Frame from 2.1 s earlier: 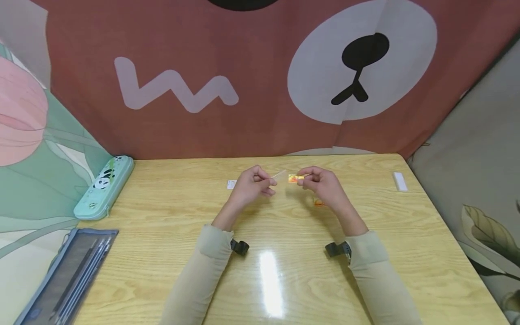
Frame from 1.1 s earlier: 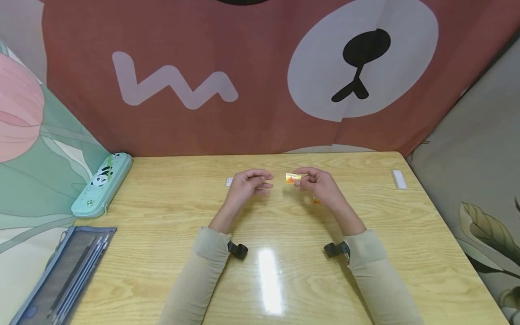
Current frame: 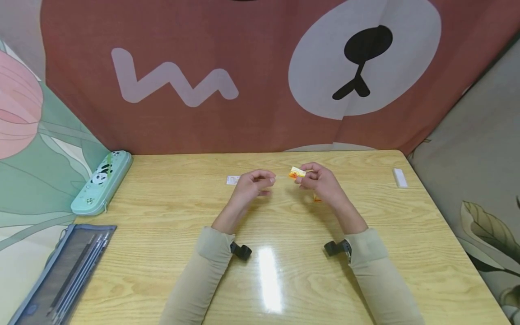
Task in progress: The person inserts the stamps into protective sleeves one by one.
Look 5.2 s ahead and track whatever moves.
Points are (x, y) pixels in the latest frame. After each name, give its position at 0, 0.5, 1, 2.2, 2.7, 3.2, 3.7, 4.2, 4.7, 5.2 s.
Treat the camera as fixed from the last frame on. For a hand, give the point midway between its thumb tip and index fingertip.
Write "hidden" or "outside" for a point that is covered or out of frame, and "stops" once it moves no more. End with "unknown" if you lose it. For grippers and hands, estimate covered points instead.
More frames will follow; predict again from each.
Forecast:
orange and yellow stamp: (297, 173) (297, 172) (295, 175) (292, 177) (293, 174) (293, 174) (292, 174) (291, 177) (290, 182) (290, 183)
right hand: (300, 176) (300, 174) (298, 174) (296, 176) (298, 173) (297, 175) (297, 174) (294, 177) (294, 184) (293, 185)

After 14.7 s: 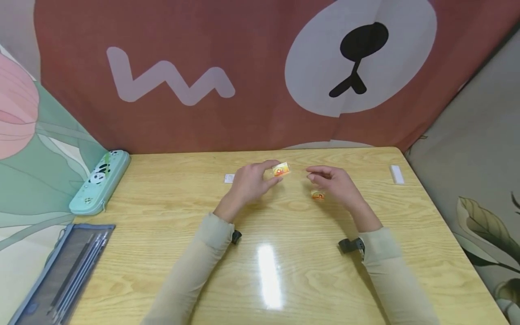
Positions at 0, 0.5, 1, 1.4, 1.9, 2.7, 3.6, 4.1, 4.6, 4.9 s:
orange and yellow stamp: (318, 195) (318, 195) (318, 195) (318, 195) (318, 195) (317, 197) (326, 183) (323, 177) (323, 169) (319, 169)
clear plastic stamp sleeve: hidden hidden (310, 175) (310, 175) (310, 175) hidden hidden (311, 177) (302, 171) (286, 165)
left hand: (283, 171) (284, 168) (281, 171) (282, 174) (281, 174) (309, 176) (314, 173) (312, 178) (308, 176) (296, 163)
right hand: (310, 173) (324, 177) (327, 187) (326, 191) (325, 193) (324, 198) (331, 184) (330, 174) (330, 166) (325, 168)

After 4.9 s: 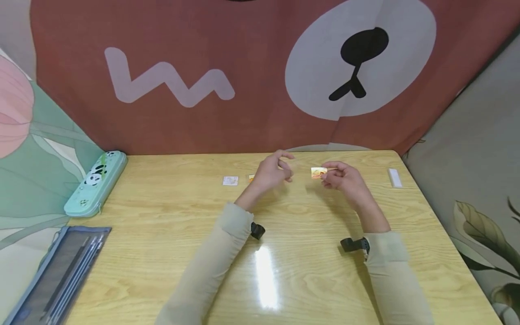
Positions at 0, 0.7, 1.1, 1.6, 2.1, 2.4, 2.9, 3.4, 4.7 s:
orange and yellow stamp: (318, 172) (308, 176) (300, 182) (296, 185) (294, 185) (293, 184) (298, 177) (299, 173) (291, 180)
clear plastic stamp sleeve: (285, 168) (277, 166) (276, 173) (276, 177) (272, 181) stops
left hand: (296, 165) (281, 171) (276, 175) (273, 181) (275, 182) (278, 181) (279, 181) (281, 182) (277, 180)
right hand: (324, 171) (314, 178) (307, 182) (303, 186) (300, 187) (300, 184) (303, 180) (304, 177) (296, 184)

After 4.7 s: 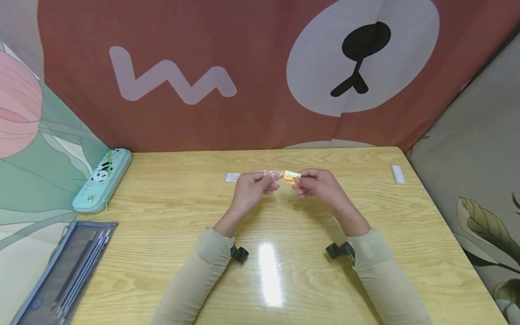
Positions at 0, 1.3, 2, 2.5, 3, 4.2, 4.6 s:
clear plastic stamp sleeve: (273, 175) (274, 177) (272, 177) (273, 179) (276, 182) stops

